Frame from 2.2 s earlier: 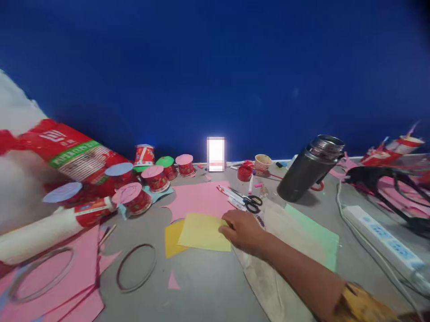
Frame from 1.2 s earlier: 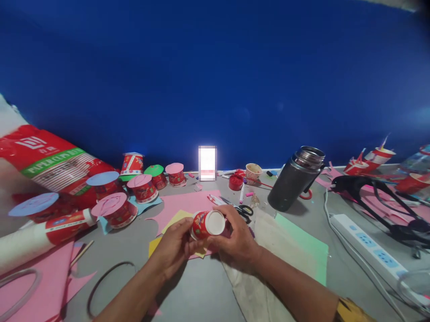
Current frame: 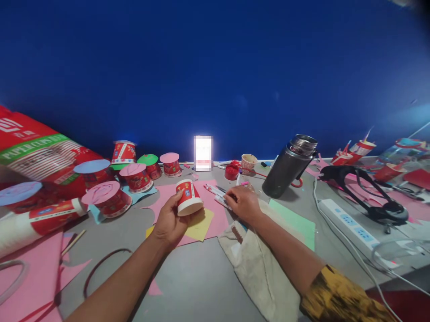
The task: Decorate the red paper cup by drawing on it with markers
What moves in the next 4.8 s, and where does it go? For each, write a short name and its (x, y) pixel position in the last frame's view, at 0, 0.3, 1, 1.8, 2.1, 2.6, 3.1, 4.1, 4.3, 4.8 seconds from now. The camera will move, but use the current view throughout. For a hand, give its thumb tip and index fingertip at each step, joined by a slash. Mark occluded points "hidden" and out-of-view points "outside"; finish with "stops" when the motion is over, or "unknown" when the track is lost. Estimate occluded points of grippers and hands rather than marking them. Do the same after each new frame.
white marker with blue end: (219, 191) (219, 191) (219, 191) (220, 189) (224, 187) (220, 191) (223, 184) (229, 189) (227, 189) (211, 197)
right hand: (226, 195)/(227, 199) (227, 194)/(227, 196) (225, 197)/(224, 200) (226, 192)/(227, 195) (228, 189)/(228, 191) (227, 194)/(228, 196) (229, 189)/(226, 186) (234, 179)/(239, 186) (232, 180)/(234, 185) (212, 186)/(211, 192)

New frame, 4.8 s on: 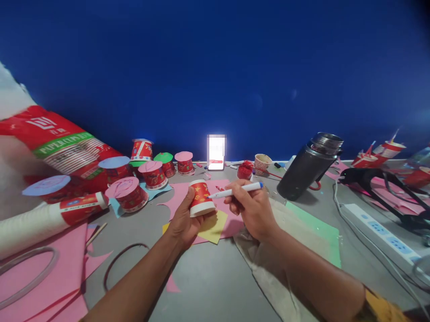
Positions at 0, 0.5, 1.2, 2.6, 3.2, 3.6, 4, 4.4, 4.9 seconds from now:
white marker with blue end: (236, 191) (238, 202) (237, 207) (235, 209) (235, 210) (235, 210) (234, 209) (234, 207) (236, 205)
left hand: (193, 187)/(204, 188) (201, 187)/(211, 193) (207, 189)/(212, 194) (208, 190)/(213, 194) (208, 188)/(214, 196) (207, 188)/(214, 194) (206, 188)/(212, 195) stops
right hand: (232, 181)/(229, 189) (227, 200)/(227, 206) (227, 206)/(226, 210) (225, 209)/(224, 214) (226, 208)/(225, 214) (224, 209)/(224, 215) (224, 208)/(224, 214) (223, 207)/(223, 212) (225, 205)/(223, 209)

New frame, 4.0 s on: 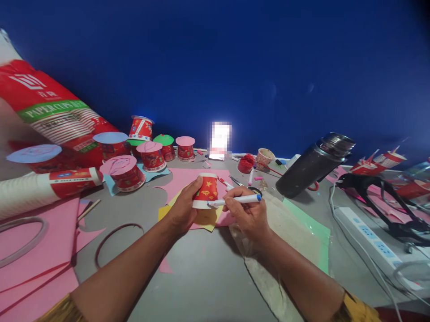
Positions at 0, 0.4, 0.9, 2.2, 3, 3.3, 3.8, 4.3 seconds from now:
left hand: (208, 175)/(213, 184) (206, 175)/(213, 182) (205, 173)/(213, 182) (198, 175)/(210, 181) (201, 177)/(211, 181) (198, 176)/(208, 180) stops
right hand: (225, 198)/(224, 204) (225, 197)/(223, 201) (226, 195)/(224, 199) (225, 198)/(223, 197) (225, 198)/(223, 198) (227, 195)/(225, 196) stops

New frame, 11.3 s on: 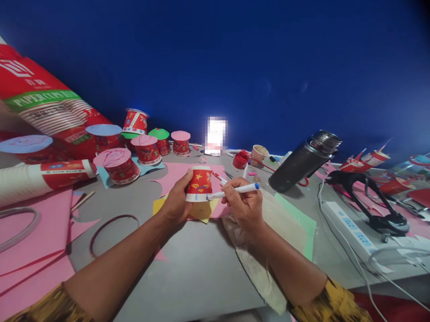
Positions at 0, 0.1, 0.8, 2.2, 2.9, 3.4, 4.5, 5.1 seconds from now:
white marker with blue end: (234, 191) (234, 191) (237, 183) (232, 186) (226, 197) (226, 194) (228, 190) (229, 188)
left hand: (196, 167)/(204, 173) (197, 167)/(204, 173) (192, 168)/(202, 173) (195, 167)/(200, 174) (199, 169)/(198, 177) (201, 170)/(198, 180) (200, 170)/(199, 180) (199, 169)/(201, 177)
right hand: (223, 186)/(222, 195) (223, 187)/(220, 193) (227, 182)/(225, 183) (222, 184)/(223, 188) (215, 198)/(216, 199) (215, 194)/(217, 196) (218, 190)/(218, 191) (219, 188)/(219, 188)

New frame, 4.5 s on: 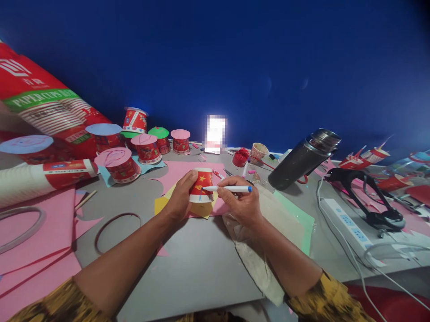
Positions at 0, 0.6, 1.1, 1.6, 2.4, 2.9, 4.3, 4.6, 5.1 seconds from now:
left hand: (200, 169)/(199, 178) (199, 168)/(201, 176) (199, 168)/(201, 178) (199, 169)/(201, 178) (202, 170)/(200, 179) (202, 170)/(200, 178) (199, 168)/(206, 176) stops

